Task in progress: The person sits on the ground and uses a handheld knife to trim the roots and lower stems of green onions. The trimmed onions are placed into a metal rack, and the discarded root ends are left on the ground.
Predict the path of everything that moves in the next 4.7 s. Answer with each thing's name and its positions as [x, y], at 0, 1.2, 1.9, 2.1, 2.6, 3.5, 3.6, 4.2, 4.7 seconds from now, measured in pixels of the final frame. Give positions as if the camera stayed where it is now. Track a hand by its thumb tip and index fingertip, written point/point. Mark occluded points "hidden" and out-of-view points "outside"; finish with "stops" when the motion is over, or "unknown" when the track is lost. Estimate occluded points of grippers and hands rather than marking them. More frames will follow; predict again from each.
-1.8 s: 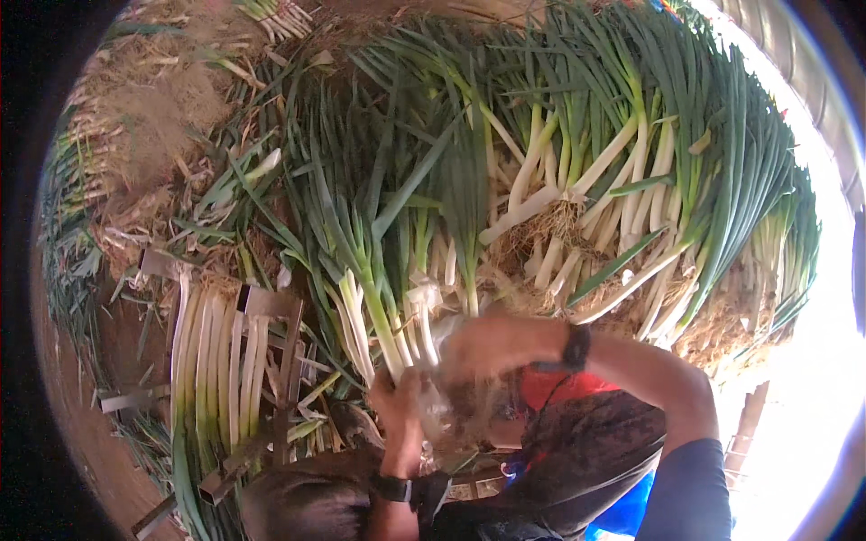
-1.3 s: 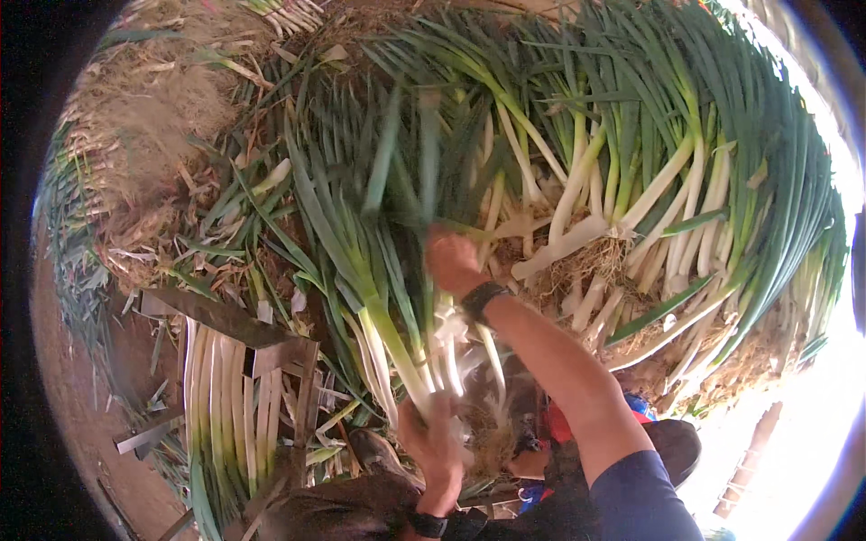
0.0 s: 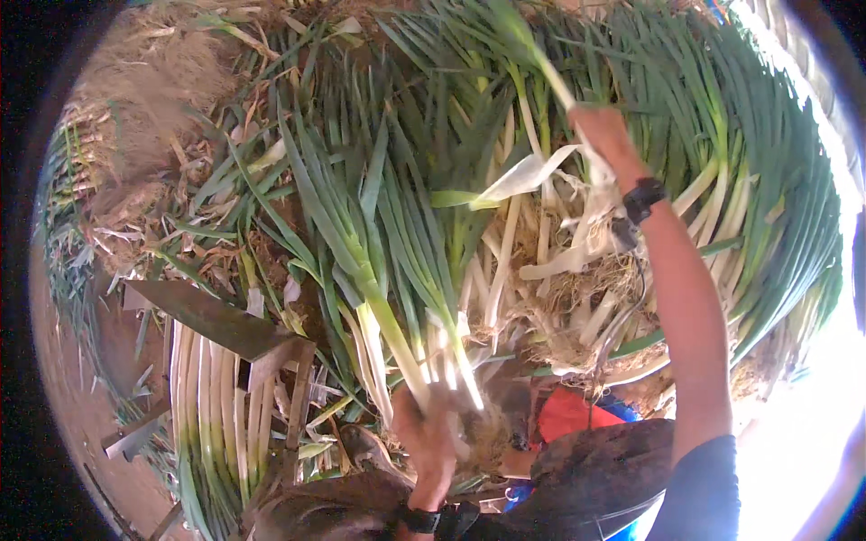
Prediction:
bunch of green onions: [379, 304] [455, 397] outside outside outside outside outside outside outside
left hand: [439, 388]/[435, 389] [483, 470]/[482, 461] outside outside outside/[550, 536] outside outside [570, 517]/outside [562, 517]/[569, 533]
right hand: [570, 114]/[577, 123] [474, 506]/[490, 460] outside outside outside outside unknown

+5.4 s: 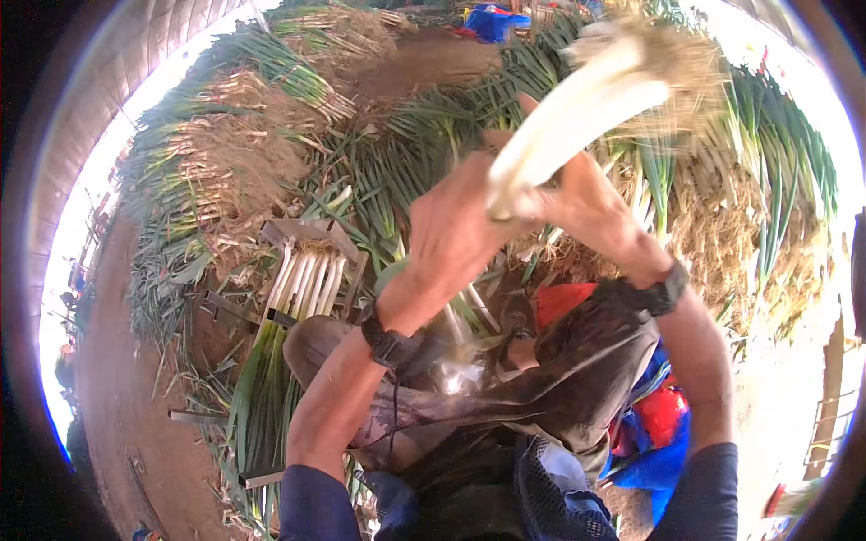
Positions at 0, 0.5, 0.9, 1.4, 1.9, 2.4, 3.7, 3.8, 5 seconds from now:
bunch of green onions: [501, 196] [484, 227] [486, 234] [501, 236] [527, 255] [500, 299] [230, 364] [235, 358] [253, 322]
left hand: [519, 221]/[492, 176] [464, 203]/[455, 181] [451, 179]/[452, 159] [513, 241]/[517, 227] [530, 254]/[537, 250] [560, 303]/[552, 264] [233, 378]/[229, 371] [239, 371]/[235, 365] [268, 333]/[256, 345]
right hand: [527, 200]/[532, 128] [490, 75]/[479, 58] [503, 91]/[469, 34] [508, 124]/[466, 99] [514, 153]/[480, 133] [433, 139]/[400, 105] [338, 281]/[343, 283] [330, 285]/[335, 287] [275, 289]/[281, 268]

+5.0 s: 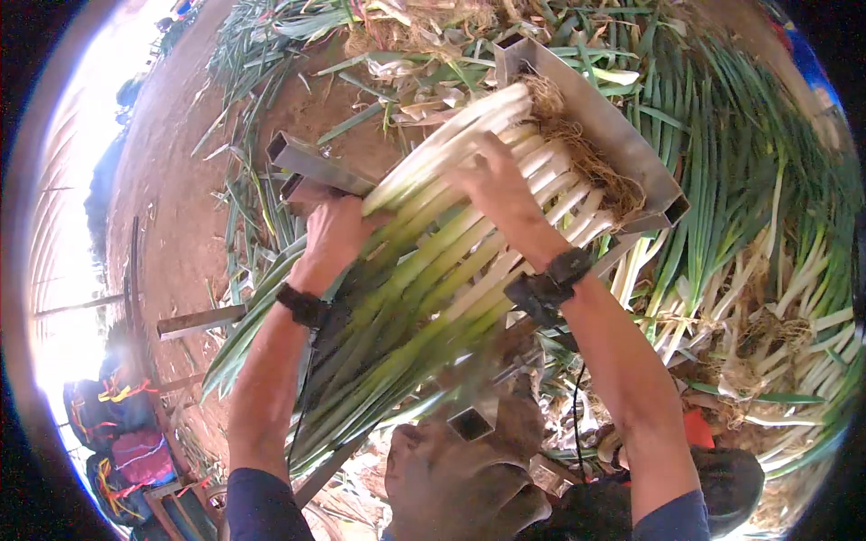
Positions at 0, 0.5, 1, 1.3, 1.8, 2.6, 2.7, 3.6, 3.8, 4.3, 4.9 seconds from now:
bunch of green onions: [372, 210] [374, 205] [392, 214] [392, 214] [392, 214] [392, 214] [392, 214] hidden hidden hidden hidden
bunch of green onions: hidden hidden [684, 271] [696, 267] [630, 236] [654, 249] [660, 249] [692, 515] [776, 485] [749, 508] [728, 540]
left hand: [388, 216]/[355, 218] [389, 201]/[352, 208] [350, 239]/[338, 219] [297, 384]/[298, 352] outside/[452, 502] outside/[476, 509] outside/[479, 511] outside unknown
right hand: [452, 166]/[481, 125] [503, 190]/[497, 147] [655, 362]/[659, 362] [658, 348]/[657, 345] [595, 295]/[627, 283] [633, 318]/[627, 310] [637, 320]/[629, 316] unknown

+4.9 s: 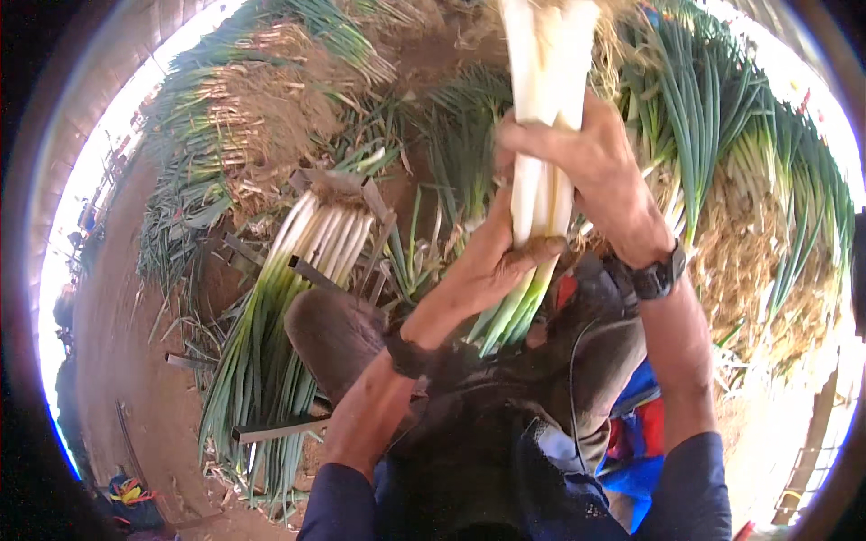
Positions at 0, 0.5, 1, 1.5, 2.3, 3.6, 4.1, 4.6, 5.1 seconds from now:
bunch of green onions: [539, 230] [541, 170] [511, 232] [360, 148] hidden [291, 264] stops
bunch of green onions: hidden hidden hidden hidden hidden [447, 239] [420, 218] [414, 254] [412, 257]
left hand: [566, 250]/[539, 176] [524, 197]/[457, 83] [557, 259]/[544, 215] [391, 122]/[356, 91] unknown
right hand: [511, 124]/[499, 112] [467, 33]/outside outside [454, 256]/[461, 253] [433, 214]/[438, 188] [454, 309]/[459, 299] [442, 284]/[448, 286] [454, 292]/[462, 292] [472, 283]/[481, 278]

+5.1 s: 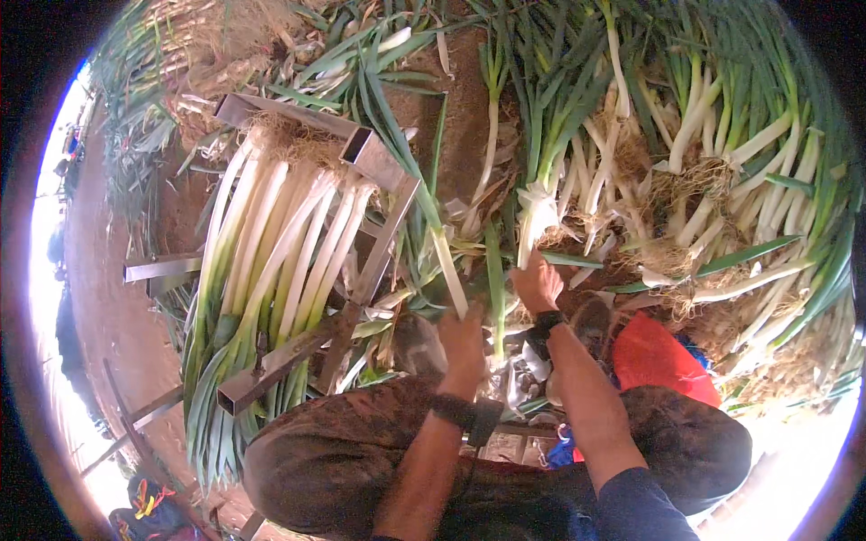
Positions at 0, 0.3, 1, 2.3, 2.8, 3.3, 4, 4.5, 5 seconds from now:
bunch of green onions: [436, 230] [433, 230] [453, 224] [437, 238] [478, 272] [518, 388] outside outside outside
left hand: [476, 301]/[475, 310] [470, 297]/[473, 305] [483, 310]/[475, 297] [475, 313]/[475, 297] [518, 334]/[519, 323] [535, 424]/[545, 389] outside outside/[637, 495] [678, 521]/[684, 521]
right hand: [516, 273]/[529, 264] [491, 286]/[502, 254] [484, 309]/[468, 290] [489, 198]/[497, 204] [555, 274]/[557, 266] [530, 490]/[512, 469] [467, 536]/[428, 539] outside unknown

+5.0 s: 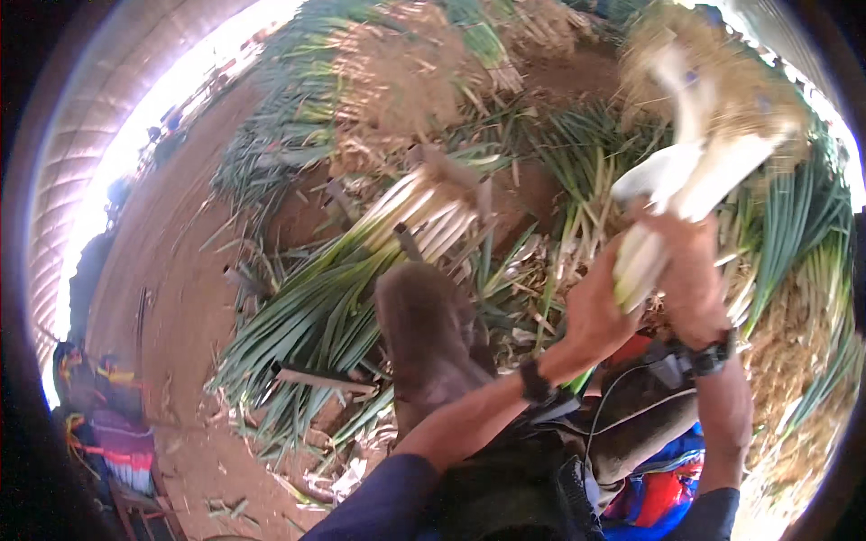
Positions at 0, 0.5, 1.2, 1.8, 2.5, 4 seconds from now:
bunch of green onions: [639, 270] [445, 57] [330, 251] [356, 237] [363, 232] [381, 231]
left hand: [643, 297]/[615, 237] [434, 90]/[460, 31] [322, 263]/[326, 239] [380, 256]/[370, 232] [339, 263]/[337, 254] [353, 289]/[358, 247]

